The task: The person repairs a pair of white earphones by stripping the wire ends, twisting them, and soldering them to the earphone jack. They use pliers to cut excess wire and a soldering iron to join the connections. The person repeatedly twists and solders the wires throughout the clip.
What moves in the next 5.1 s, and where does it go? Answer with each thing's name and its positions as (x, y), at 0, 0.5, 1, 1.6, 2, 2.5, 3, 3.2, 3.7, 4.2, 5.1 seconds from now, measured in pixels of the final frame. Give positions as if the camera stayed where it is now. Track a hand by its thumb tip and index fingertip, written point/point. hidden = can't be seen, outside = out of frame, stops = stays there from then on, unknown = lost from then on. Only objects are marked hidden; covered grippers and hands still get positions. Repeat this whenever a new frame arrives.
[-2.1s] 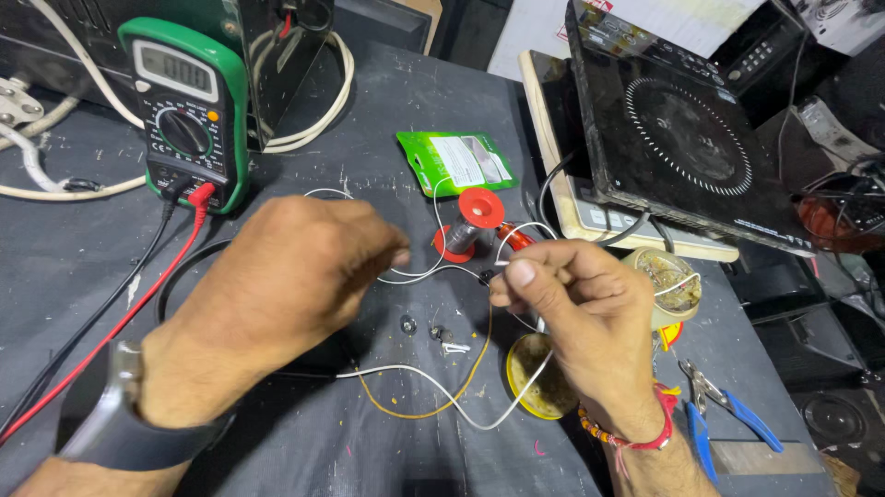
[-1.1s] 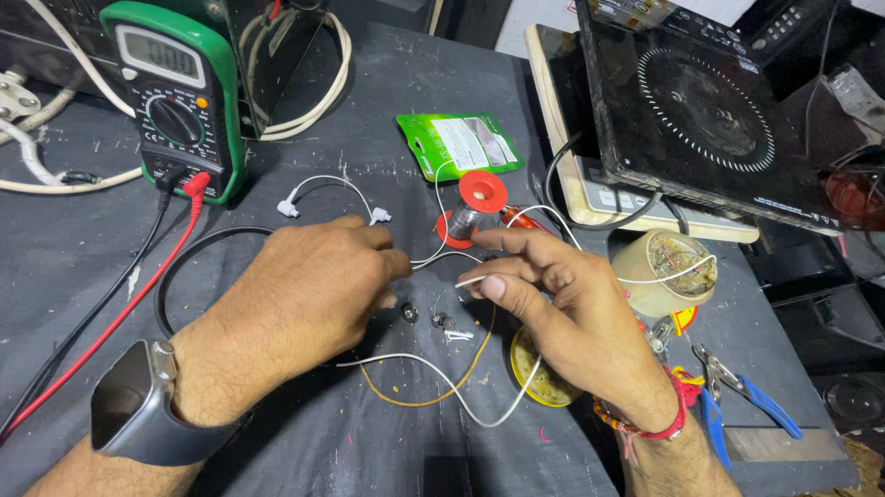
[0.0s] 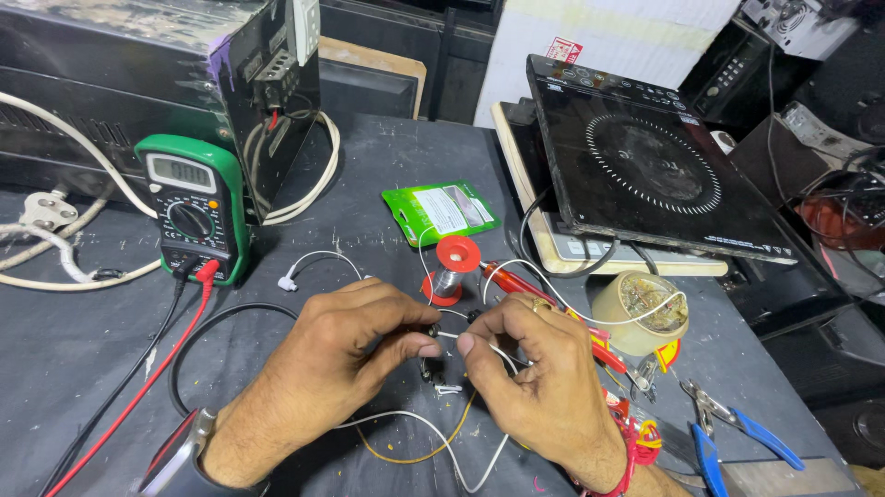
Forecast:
white earphone wire: (495, 458) (492, 453) (500, 439) (491, 451) (493, 456) (490, 452) (491, 457) (491, 454) (493, 444) (483, 449) (477, 441)
left hand: (434, 350)/(427, 323) (437, 356)/(432, 324) (408, 345)/(431, 316) (413, 331)/(402, 324) (415, 341)/(400, 334) (385, 350)/(381, 339) (371, 370)/(373, 367) (371, 387)/(385, 361) (414, 331)/(423, 329) (413, 332)/(417, 304) (438, 347)/(452, 341)
right hand: (470, 345)/(483, 342) (455, 341)/(457, 342) (456, 338)/(443, 315) (444, 349)/(433, 333) (445, 346)/(440, 344) (450, 342)/(451, 341) (446, 348)/(450, 348) (444, 348)/(448, 348) (457, 337)/(452, 322) (450, 342)/(454, 336) (451, 345)/(457, 333)

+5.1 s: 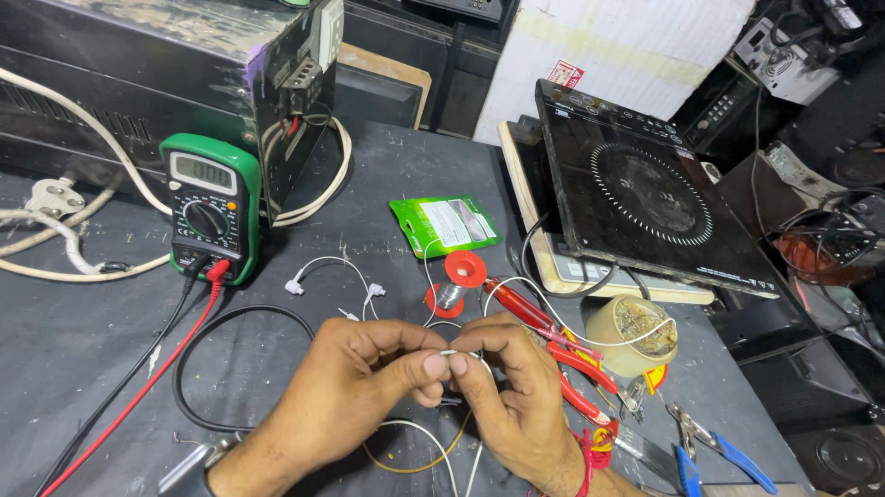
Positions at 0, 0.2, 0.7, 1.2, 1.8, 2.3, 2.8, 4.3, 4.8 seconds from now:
white earphone wire: (477, 458) (480, 465) (489, 468) (482, 474) (478, 476) (479, 476) (485, 479) hidden (485, 480)
small dark earbud part: (440, 353) (437, 367) (437, 371) (441, 376) (447, 377) (456, 378) (452, 380) (537, 373) (453, 380)
left hand: (442, 362)/(455, 356) (437, 373)/(450, 367) (437, 381)/(448, 374) (431, 374)/(443, 370) (441, 382)/(449, 370) (447, 384)/(449, 367) (446, 388)/(444, 375) (514, 383)/(524, 372) (448, 386)/(454, 372)
right hand: (455, 360)/(462, 348) (452, 372)/(458, 357) (454, 384)/(459, 364) (458, 382)/(476, 370) (451, 383)/(472, 376) (458, 380)/(480, 379) (457, 390)/(479, 379) unknown

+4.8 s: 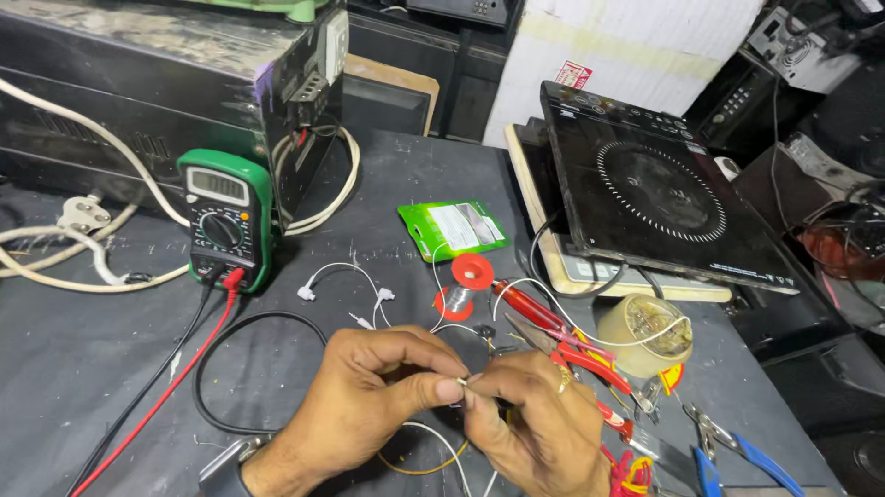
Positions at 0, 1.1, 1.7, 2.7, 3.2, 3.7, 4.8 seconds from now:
left hand: (455, 387)/(461, 373) (460, 406)/(464, 388) (456, 387)/(470, 373) (455, 373)/(464, 371) stops
right hand: (462, 383)/(482, 375) (472, 397)/(481, 388) (476, 375)/(490, 366) (472, 377)/(486, 368) (475, 369)/(479, 363) (475, 369)/(476, 366) (483, 363)/(472, 374)

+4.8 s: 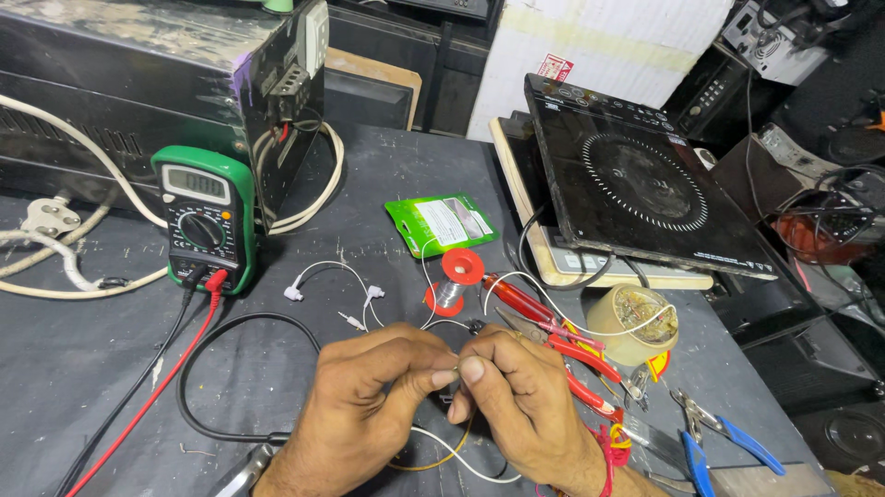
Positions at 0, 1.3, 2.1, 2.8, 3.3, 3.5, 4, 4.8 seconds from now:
white earphone wire: (495, 480) (482, 452) (505, 476) (506, 444) stops
thin red tester screwdriver: (573, 338) (573, 338) (573, 338) (573, 338) (573, 338) (573, 338) (573, 338) (550, 328)
flat metal file: hidden hidden (741, 475) (741, 475) (741, 475) (690, 463) (692, 485) (755, 458)
left hand: (442, 373)/(447, 367) (443, 372)/(444, 361) (418, 337)/(431, 336) (394, 336)/(399, 344) (384, 362)/(380, 364) (389, 333)/(386, 337) (462, 301)/(456, 303) (336, 305)/(341, 297)
right hand: (472, 363)/(461, 375) (470, 378)/(460, 373) (442, 405)/(444, 370) (689, 349)/(684, 338) (738, 427)/(741, 418) (707, 488)/(709, 475) (705, 493)/(718, 481) (559, 333)/(560, 321)

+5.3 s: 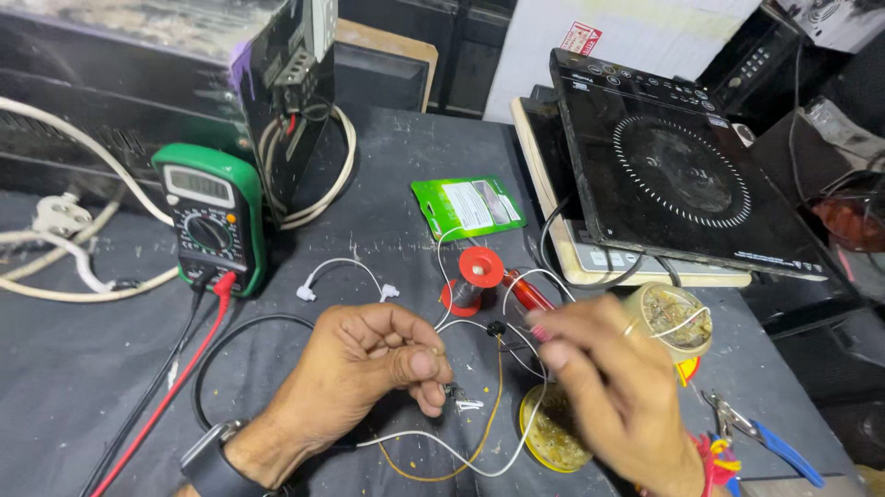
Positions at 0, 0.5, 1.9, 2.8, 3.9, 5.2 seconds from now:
small dark earbud part: hidden (458, 376) (469, 379) (456, 386) (476, 383) hidden
thin red tester screwdriver: (539, 333) (484, 383) (482, 387) (472, 393) (489, 382) (608, 311)
left hand: (429, 355)/(437, 353) (443, 374)/(446, 374) (441, 397)/(460, 365) (432, 403)/(454, 357) (443, 408)/(467, 359) (356, 327)/(364, 352)
right hand: (542, 347)/(541, 325) (492, 397)/(506, 376) (497, 382)/(467, 409) (488, 400)/(463, 410) (499, 398)/(487, 377) (589, 314)/(590, 302)

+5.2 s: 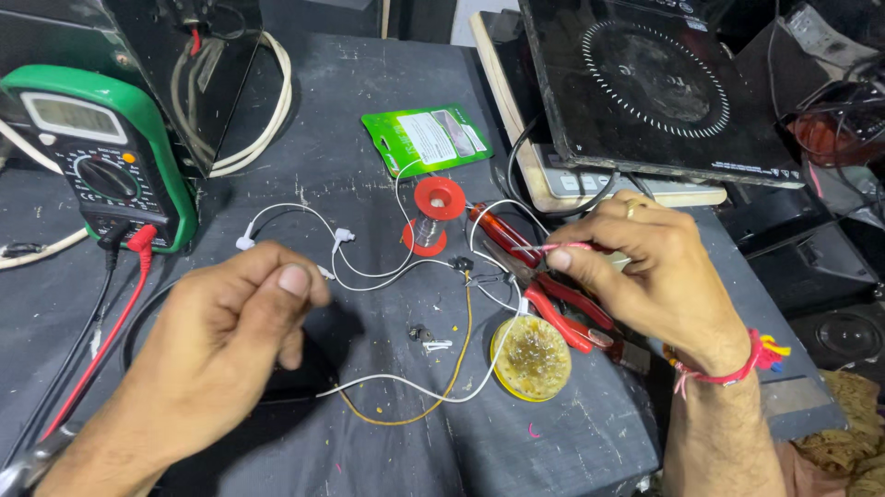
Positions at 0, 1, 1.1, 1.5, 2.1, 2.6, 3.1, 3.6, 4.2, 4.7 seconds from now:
white earphone wire: (478, 388) (478, 388) (478, 388) (478, 388) (469, 392) (479, 410) (409, 411) (461, 417) (451, 399) (461, 426)
small dark earbud part: hidden hidden hidden (359, 285) (356, 280) (363, 290) hidden hidden hidden (399, 272)
thin red tester screwdriver: (575, 248) (524, 260) hidden hidden hidden hidden hidden hidden hidden (599, 298)
left hand: (293, 292)/(309, 318) (320, 274)/(336, 256) (328, 280)/(339, 265) (343, 290)/(364, 274) (341, 274)/(368, 276) (356, 283)/(379, 291) (399, 326)/(414, 338) (338, 256)/(341, 257) (359, 221)/(367, 218) (377, 261)/(407, 264)
right hand: (555, 254)/(557, 241) (520, 244)/(527, 244) (508, 255)/(514, 249) (495, 259)/(501, 248) (522, 193)/(526, 183) (473, 242)/(456, 226) (425, 253)/(422, 224) (460, 219)/(454, 196) (427, 249)/(422, 234) (429, 292)/(439, 273)

